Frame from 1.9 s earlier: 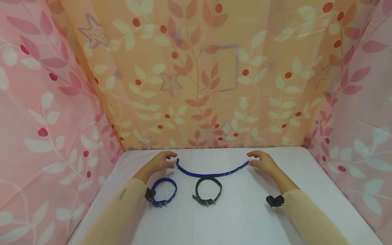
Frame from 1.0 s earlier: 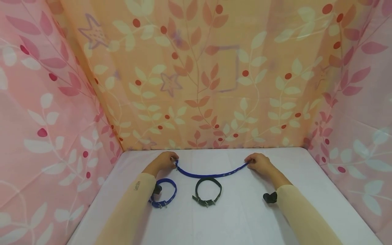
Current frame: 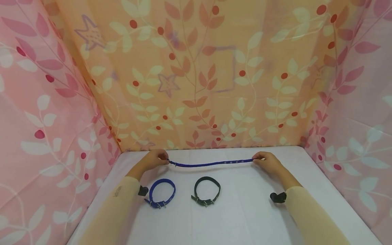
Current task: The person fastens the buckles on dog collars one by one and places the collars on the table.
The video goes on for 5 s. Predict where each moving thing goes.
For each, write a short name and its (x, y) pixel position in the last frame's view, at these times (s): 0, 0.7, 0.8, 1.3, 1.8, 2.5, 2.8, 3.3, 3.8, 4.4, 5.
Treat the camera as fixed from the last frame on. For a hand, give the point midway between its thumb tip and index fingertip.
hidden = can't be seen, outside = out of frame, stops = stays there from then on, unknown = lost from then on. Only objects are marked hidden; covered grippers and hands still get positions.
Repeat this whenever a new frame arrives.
blue dog collar: (210, 164) (209, 161) (209, 162) (209, 171) (211, 182) (214, 191) (215, 200) (213, 196) (217, 207) (218, 211) (217, 213)
left hand: (167, 162) (158, 158) (156, 158) (150, 169) (154, 173) (159, 167) (165, 172) (180, 179) (191, 186) (204, 197) (210, 204)
right hand: (253, 161) (259, 157) (260, 156) (265, 159) (268, 158) (266, 160) (260, 164) (243, 174) (230, 187) (219, 200) (213, 205)

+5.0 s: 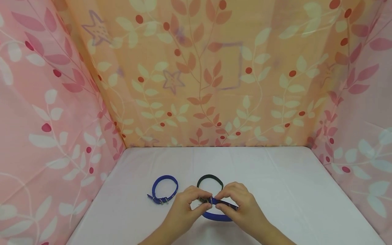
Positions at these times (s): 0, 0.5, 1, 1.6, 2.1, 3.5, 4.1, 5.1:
blue dog collar: (219, 212) (218, 214) (218, 213) (213, 201) (212, 202) (213, 213) (211, 208) (213, 208)
left hand: (211, 202) (212, 203) (212, 206) (199, 189) (203, 193) (212, 202) (210, 200) (214, 203)
right hand: (215, 204) (216, 205) (214, 206) (222, 198) (218, 201) (215, 205) (215, 204) (216, 200)

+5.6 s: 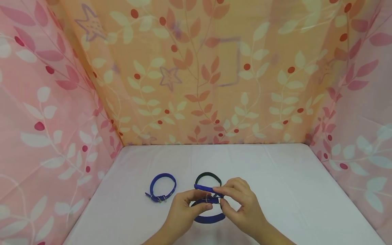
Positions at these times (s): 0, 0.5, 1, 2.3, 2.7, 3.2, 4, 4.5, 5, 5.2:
blue dog collar: (209, 207) (211, 211) (207, 206) (207, 203) (212, 201) (214, 198) (216, 194) (213, 201) (212, 204) (212, 204)
left hand: (212, 202) (214, 205) (208, 198) (207, 199) (202, 192) (197, 188) (210, 196) stops

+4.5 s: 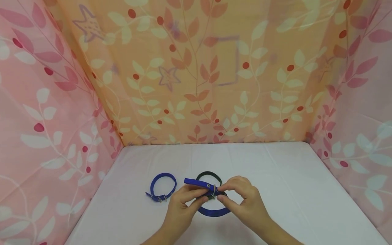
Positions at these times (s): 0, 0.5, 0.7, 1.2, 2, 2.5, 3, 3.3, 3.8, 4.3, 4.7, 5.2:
blue dog collar: (213, 200) (212, 203) (211, 204) (208, 203) (211, 205) (212, 209) (209, 207) (206, 206) (205, 205) (207, 202) (206, 197) (208, 193)
left hand: (208, 196) (207, 196) (206, 195) (204, 193) (209, 197) (211, 199) (208, 200) (208, 199) (208, 199) (209, 199) (203, 194) (198, 189)

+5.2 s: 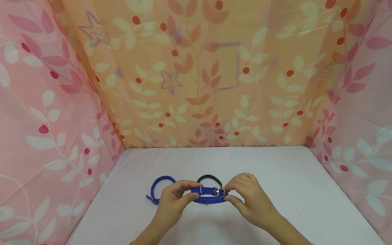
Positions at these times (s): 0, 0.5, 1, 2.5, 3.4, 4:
blue dog collar: (209, 195) (212, 189) (211, 189) (229, 178) (252, 184) (250, 187)
left hand: (199, 191) (201, 185) (200, 185) (216, 175) (241, 182) (240, 185)
right hand: (223, 197) (226, 191) (225, 192) (242, 178) (264, 184) (260, 187)

